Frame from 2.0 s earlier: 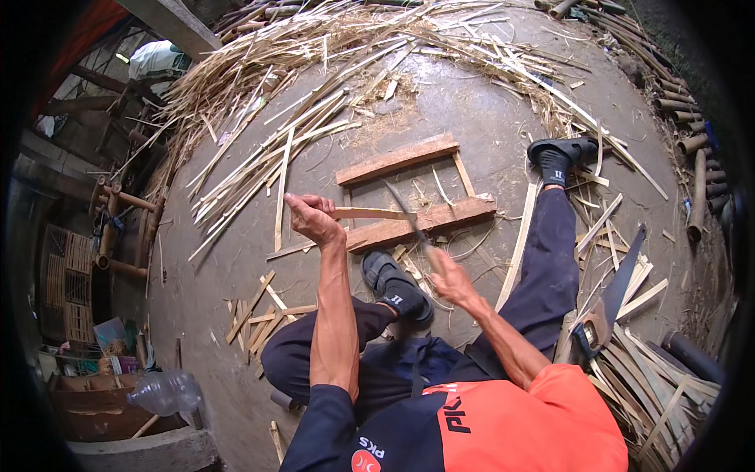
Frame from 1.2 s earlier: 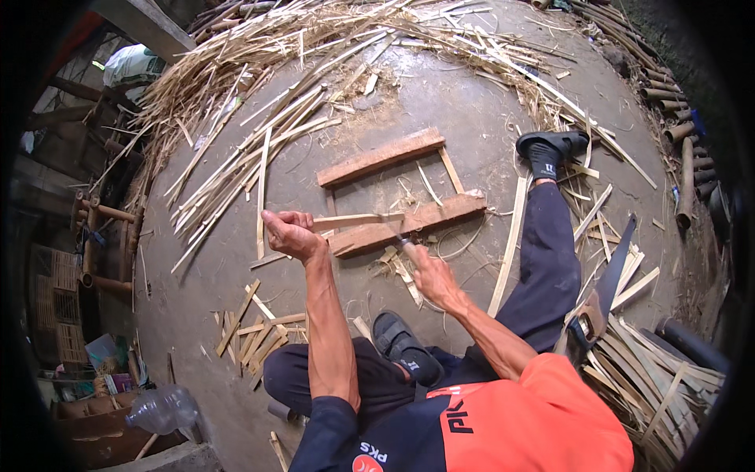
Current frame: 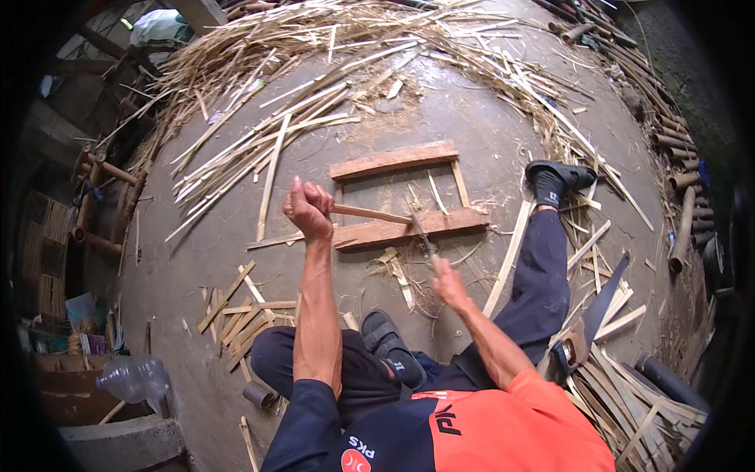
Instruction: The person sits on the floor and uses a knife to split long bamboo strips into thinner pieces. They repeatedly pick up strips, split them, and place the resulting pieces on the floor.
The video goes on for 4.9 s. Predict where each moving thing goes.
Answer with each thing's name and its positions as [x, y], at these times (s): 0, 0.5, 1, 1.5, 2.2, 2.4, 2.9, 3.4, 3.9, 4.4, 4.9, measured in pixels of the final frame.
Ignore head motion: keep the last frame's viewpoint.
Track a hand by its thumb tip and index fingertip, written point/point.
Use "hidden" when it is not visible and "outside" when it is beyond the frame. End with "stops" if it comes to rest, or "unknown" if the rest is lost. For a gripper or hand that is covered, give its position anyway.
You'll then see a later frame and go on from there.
large knife with wooden handle: [427, 245] [423, 241] [403, 236] [416, 241] [456, 191] [470, 165] [361, 248] [410, 252] [422, 251] [378, 234] [420, 251]
flat bamboo strip: [363, 212] [358, 208] [353, 206] [367, 207] [420, 228] [446, 220] [358, 230] [353, 226] [353, 216] [356, 211] [350, 216]
left hand: [292, 178]/[308, 202] [303, 171]/[314, 194] [303, 173]/[313, 186] [316, 166]/[326, 175] [323, 216]/[338, 219] [363, 189]/[355, 188] [276, 211]/[301, 227] [274, 212]/[300, 227] [291, 198]/[301, 204] [295, 187]/[305, 192] [279, 199]/[290, 197]
right hand: [435, 279]/[440, 263] [434, 272]/[435, 252] [415, 278]/[418, 258] [427, 278]/[431, 261] [447, 222]/[451, 224] [454, 204]/[469, 196] [374, 278]/[381, 259] [417, 275]/[424, 264] [424, 277]/[431, 270] [397, 276]/[400, 256] [427, 273]/[434, 267]

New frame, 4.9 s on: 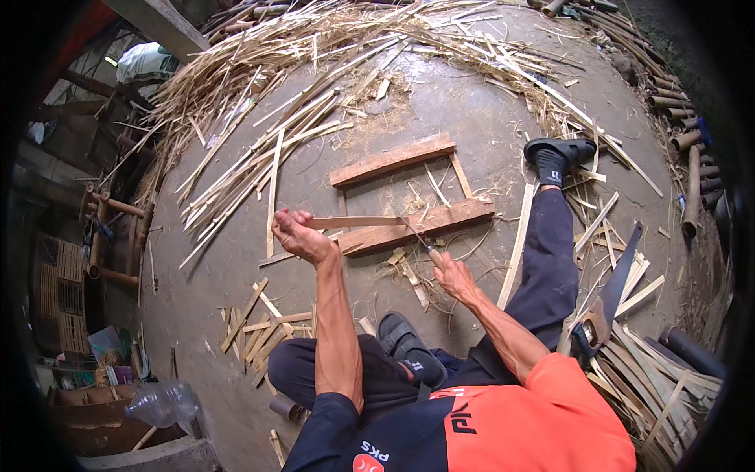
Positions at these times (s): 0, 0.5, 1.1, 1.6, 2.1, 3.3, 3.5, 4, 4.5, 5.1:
large knife with wooden handle: [426, 247] [364, 253] [430, 242] [482, 134] [456, 168] [455, 182] [448, 188] [441, 207] [419, 202] [419, 211]
flat bamboo strip: [348, 222] [349, 221] [335, 221] [448, 207] [406, 182] [413, 199] [417, 203] [426, 192] [423, 168] [411, 154]
left hand: [275, 214]/[287, 211] [292, 221]/[292, 220] [273, 232]/[267, 227] [393, 212]/[379, 192] [415, 196]/[410, 184] [402, 44]/[356, 6] [473, 81]/[453, 54] [424, 128]/[427, 124] [442, 157]/[430, 148] [437, 145]/[420, 145]
right hand: [436, 268]/[443, 260] [402, 287]/[408, 274] [439, 273]/[448, 263] [467, 187]/[480, 178] [447, 217]/[449, 182] [454, 205]/[449, 185] [451, 203]/[443, 173] [435, 220]/[435, 188] [432, 217]/[428, 191] [435, 229]/[435, 223]

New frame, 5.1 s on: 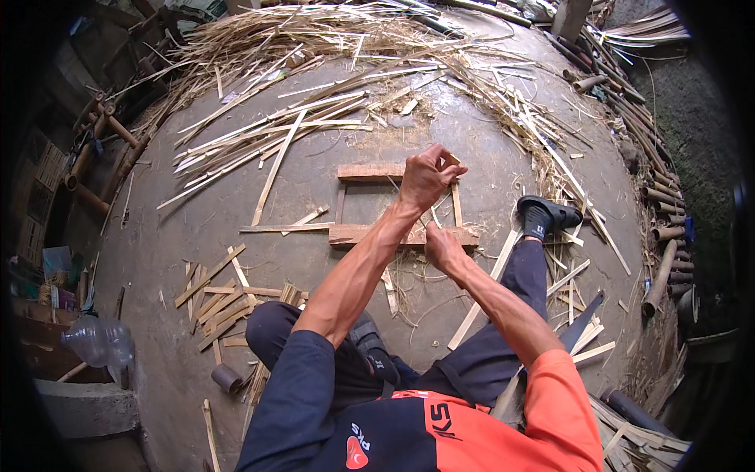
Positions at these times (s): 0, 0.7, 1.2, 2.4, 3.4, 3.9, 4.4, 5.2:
large knife with wooden handle: [422, 224] [421, 239] [420, 231] [418, 259] [445, 296] [480, 268] [474, 262] [469, 254]
flat bamboo strip: [442, 171] [452, 171] [439, 158] [431, 160] [438, 225] [457, 257] [457, 267] [465, 266]
left hand: [467, 171]/[452, 167] [477, 177]/[461, 172] [459, 167]/[445, 161] [451, 156]/[438, 156] [445, 228]/[439, 221] [458, 257]/[456, 263] [460, 261]/[458, 267] [470, 266]/[467, 274]
right hand: [432, 244]/[433, 239] [419, 250]/[424, 244] [419, 242]/[426, 239] [421, 274]/[426, 269] [441, 313]/[444, 303] [476, 280]/[471, 269] [469, 277]/[466, 268] [469, 276]/[478, 269]

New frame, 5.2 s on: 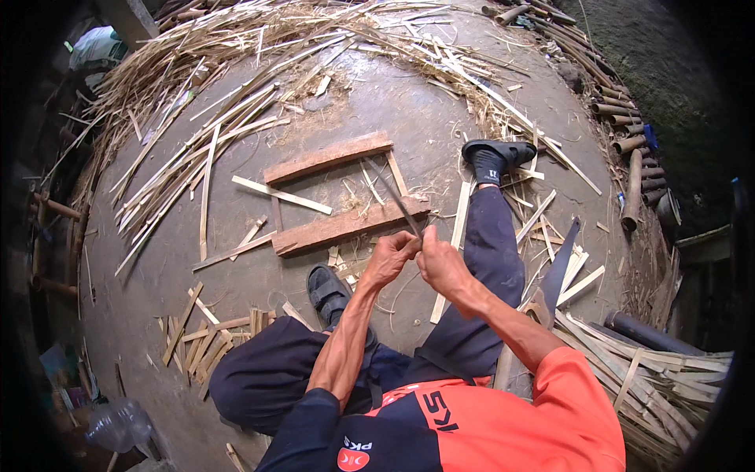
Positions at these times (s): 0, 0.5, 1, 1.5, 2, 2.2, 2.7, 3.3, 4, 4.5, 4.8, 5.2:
large knife with wooden handle: [415, 229] [413, 220] [402, 220] [408, 242] [409, 250] [380, 243] [336, 273] [333, 274] [327, 222] [340, 225] [337, 226] [333, 225]
flat bamboo strip: [415, 242] [409, 233] [370, 242] [358, 249] [325, 250] [354, 253] [343, 251] [334, 251] [324, 208] [333, 203] stops
thin curved bamboo peel: hidden hidden hidden [372, 238] [356, 248] [359, 224] [363, 230] [369, 224] [360, 172] [383, 176] [385, 176] [397, 175]
left hand: [420, 241]/[420, 249] [406, 236]/[409, 216] [387, 236]/[387, 228] [382, 222]/[378, 234] [315, 224]/[318, 238] [353, 222]/[354, 233] [338, 222]/[341, 233] [313, 219]/[319, 236] [253, 183]/[276, 209] [263, 180]/[283, 205] [265, 182]/[286, 204] [264, 189]/[285, 210]
right hand: [422, 252]/[430, 242] [414, 239]/[404, 234] [399, 230]/[391, 230] [404, 234]/[398, 237] [404, 247]/[399, 249] [381, 246]/[383, 248] [339, 280]/[341, 283] [335, 280]/[338, 282] [344, 246]/[342, 240] [350, 238]/[350, 232] [353, 238]/[355, 232] [354, 241]/[351, 239]

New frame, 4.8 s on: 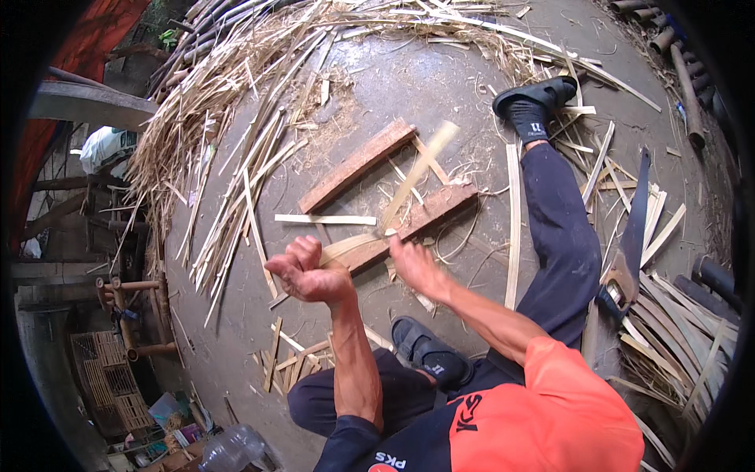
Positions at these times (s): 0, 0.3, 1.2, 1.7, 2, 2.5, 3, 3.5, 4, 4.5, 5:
large knife with wooden handle: [383, 240] [381, 237] [389, 248] [408, 232] [409, 240] [403, 253] [429, 251] [416, 238] [449, 222] [459, 264] [465, 264]
flat bamboo strip: [344, 247] [347, 245] [344, 253] [342, 245] [340, 253] [350, 250] [337, 250] [379, 259] [352, 293] [332, 229] [364, 200]
narrow pale bamboo strip: [326, 219] [326, 219] [326, 219] [326, 219] [326, 219] [326, 219] [326, 219] [326, 219] [326, 219] [323, 223] [361, 189]
thin curved bamboo peel: [415, 175] [427, 169] [432, 75] stops
left hand: [265, 259]/[298, 267] [267, 267]/[300, 272] [253, 283]/[287, 282] [252, 282]/[286, 281] [260, 275]/[292, 274] [270, 267]/[306, 254] [292, 246]/[315, 240] [386, 246]/[398, 251] [373, 285]/[370, 275] [345, 220]/[338, 228] [384, 204]/[382, 204]
right hand: [404, 247]/[405, 240] [407, 249]/[404, 246] [412, 255]/[410, 249] [419, 254]/[417, 249] [426, 250]/[427, 247] [416, 272]/[412, 259] [442, 273]/[443, 266] [447, 230]/[432, 216] [467, 241]/[458, 221] [477, 281]/[478, 243] [448, 242]/[454, 216]

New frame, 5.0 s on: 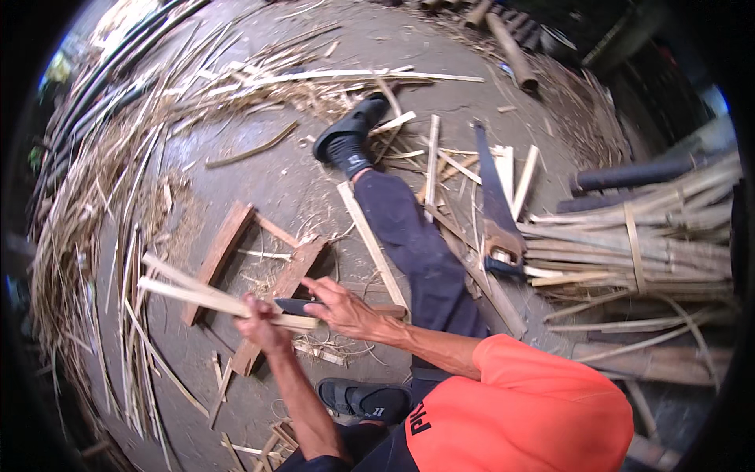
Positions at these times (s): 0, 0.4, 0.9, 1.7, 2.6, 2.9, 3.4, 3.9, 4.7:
large knife with wooden handle: [336, 310] [336, 310] [336, 310] [336, 310] [318, 323] [302, 343] [300, 335] [300, 337] [342, 310]
flat bamboo strip: [224, 303] [469, 257] [485, 210] [471, 218] [471, 218] [471, 218] [471, 218] [471, 218] hidden
narrow pale bamboo strip: [218, 294] [464, 256] [487, 209] [476, 218] [476, 218] [476, 218] [476, 218] [476, 218] hidden
wide grey-brown bamboo strip: [495, 299] [495, 299] [495, 299] [265, 318] [265, 386] [286, 374] [293, 384] [297, 409] [297, 449]
left hand: [246, 297]/[245, 297] [357, 263]/[352, 252] [337, 339]/[324, 328] [361, 369]/[334, 333] [254, 360]/[266, 354] [279, 347]/[291, 343] [295, 342]/[306, 339] [302, 349]/[316, 351] [350, 333]/[348, 335]
right hand: [313, 305]/[308, 280] [449, 263]/[446, 264] [489, 239]/[493, 234] [377, 336]/[374, 348] [328, 342]/[327, 336] [321, 363]/[304, 359] [319, 358]/[303, 350] [319, 358]/[308, 355] [354, 336]/[345, 331]

